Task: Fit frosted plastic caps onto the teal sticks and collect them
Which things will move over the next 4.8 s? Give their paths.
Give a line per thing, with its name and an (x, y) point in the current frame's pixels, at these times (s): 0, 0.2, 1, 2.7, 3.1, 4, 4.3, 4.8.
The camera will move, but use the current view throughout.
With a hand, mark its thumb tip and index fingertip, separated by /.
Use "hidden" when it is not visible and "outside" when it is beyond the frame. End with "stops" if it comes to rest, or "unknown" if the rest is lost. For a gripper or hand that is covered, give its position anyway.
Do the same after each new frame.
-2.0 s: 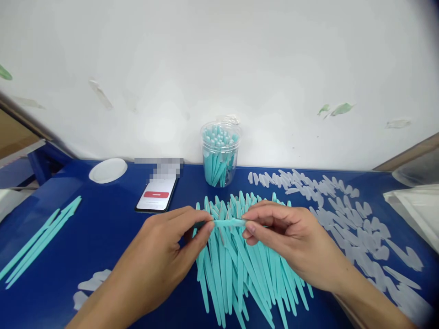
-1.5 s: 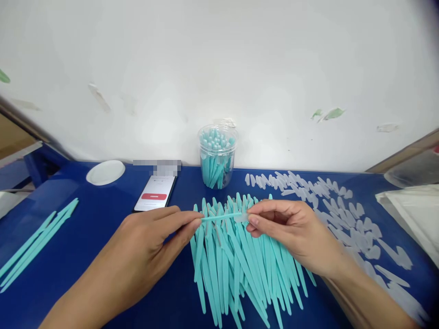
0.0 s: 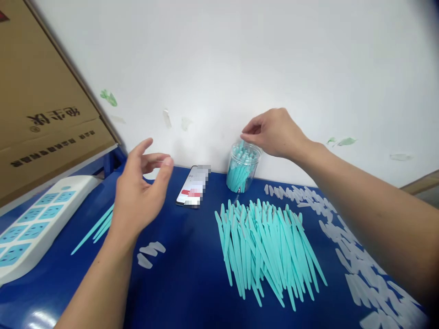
teal stick: (93, 230) (103, 226) (139, 211) (235, 230) hidden hidden hidden hidden
frosted plastic cap: (158, 247) (158, 247) (157, 247) (250, 230) hidden hidden hidden hidden
left hand: (170, 160)/(152, 140) (135, 158)/(130, 150) (144, 215)/(142, 208) (245, 232)/(243, 240) (204, 181)/(193, 164) (261, 169)/(239, 142) (256, 162)/(235, 144) (260, 171)/(238, 146)
right hand: (244, 134)/(243, 136) (237, 144)/(238, 151) (156, 264)/(158, 256) (255, 229)/(247, 229) unknown

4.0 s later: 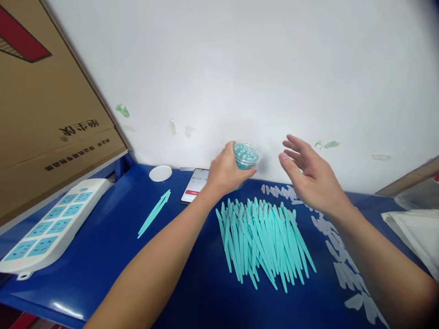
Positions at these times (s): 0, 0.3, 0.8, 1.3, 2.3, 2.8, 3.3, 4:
clear plastic jar of teal sticks: (246, 160) (238, 168) (243, 166) stops
teal stick: (153, 213) (153, 213) (153, 213) (153, 213) (178, 187) (240, 201) (242, 201) (244, 204)
frosted plastic cap: (159, 241) (159, 241) (159, 241) (159, 241) (189, 216) (270, 206) stops
left hand: (257, 168)/(237, 145) (251, 162)/(233, 146) (256, 170)/(237, 149) (170, 178)/(163, 178) (177, 189)/(174, 190) (230, 201)/(228, 203) (235, 207)/(237, 207) (237, 209)/(241, 207)
right hand: (276, 154)/(282, 134) (267, 165)/(273, 149) (270, 174)/(275, 159) (220, 231)/(224, 239) (199, 219)/(195, 223) (274, 209)/(269, 209) (272, 211)/(265, 212) (271, 212)/(265, 212)

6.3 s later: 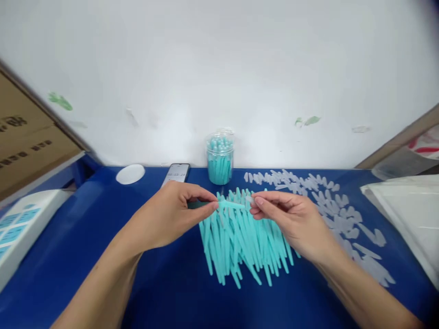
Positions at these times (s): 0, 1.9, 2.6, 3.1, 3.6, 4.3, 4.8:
teal stick: hidden hidden hidden hidden hidden (211, 223) (230, 218)
frosted plastic cap: hidden (344, 280) (344, 280) (339, 279) (299, 256) (278, 210) (275, 203)
left hand: (218, 204)/(216, 208) (200, 175)/(188, 156) (212, 189)/(203, 201) (222, 211)/(205, 217) (218, 221)/(205, 225) (221, 231)/(206, 237) (238, 212)/(230, 219)

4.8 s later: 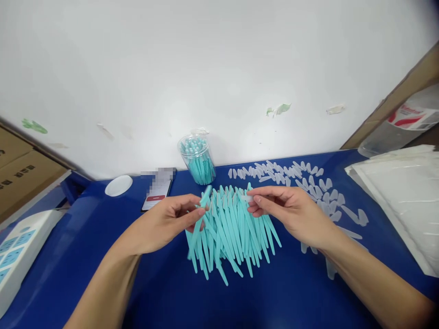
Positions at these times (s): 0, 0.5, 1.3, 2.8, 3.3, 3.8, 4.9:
teal stick: (199, 220) (212, 220) (208, 225) (175, 263) stops
teal stick: hidden hidden hidden (188, 243) (185, 238) (197, 199) (213, 226)
frosted plastic cap: (247, 198) (242, 213) (235, 227) (167, 220) stops
frosted plastic cap: hidden hidden hidden hidden (319, 267) (265, 227) (240, 228)
left hand: (209, 213)/(205, 220) (209, 227)/(206, 241) (218, 231)/(220, 246) (190, 230)/(182, 240) (185, 232)/(178, 242) (193, 201)/(192, 208) (216, 226)/(213, 240)
right hand: (252, 200)/(244, 198) (247, 213)/(242, 211) (239, 224)/(233, 223) unknown

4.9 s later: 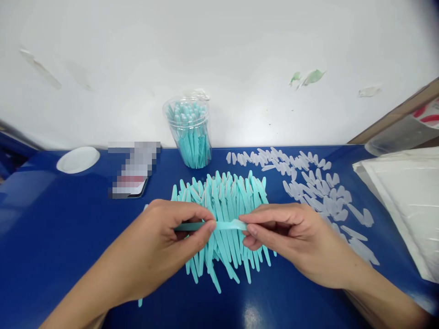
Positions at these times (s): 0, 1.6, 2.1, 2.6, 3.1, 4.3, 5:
teal stick: (209, 226) hidden (149, 276) stops
teal stick: hidden hidden hidden (182, 236) (201, 187) (213, 200) (202, 207)
frosted plastic cap: (238, 224) (152, 211) stops
frosted plastic cap: hidden (309, 243) (294, 238) (291, 236) (255, 201) (241, 202) (248, 202)
left hand: (212, 224)/(205, 241) (194, 222)/(179, 234) (193, 230)/(175, 253) (189, 230)/(169, 244) (195, 187)/(191, 189) (211, 209)/(213, 200) (188, 210)/(185, 222)

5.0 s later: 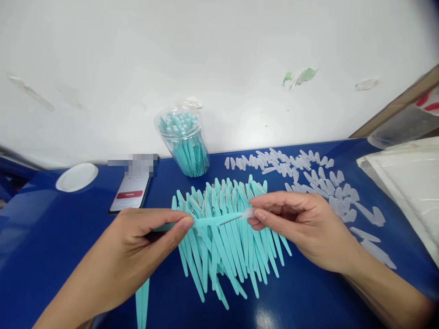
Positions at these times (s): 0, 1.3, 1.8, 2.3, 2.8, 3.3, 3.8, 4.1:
teal stick: (200, 222) (138, 274) (123, 268) stops
teal stick: hidden hidden hidden (206, 256) (210, 253) (208, 265) (208, 264) (195, 259)
frosted plastic cap: (248, 214) (133, 235) (130, 236) (125, 238) stops
frosted plastic cap: hidden (324, 253) (324, 253) (307, 247) (270, 233) (262, 244) (250, 228) (251, 220)
left hand: (187, 225)/(185, 236) (132, 256)/(123, 258) (208, 221)/(190, 227) (212, 236)/(187, 269) (213, 233)/(200, 251) (214, 232)/(202, 246) (214, 236)/(204, 253) (202, 234)/(193, 249)

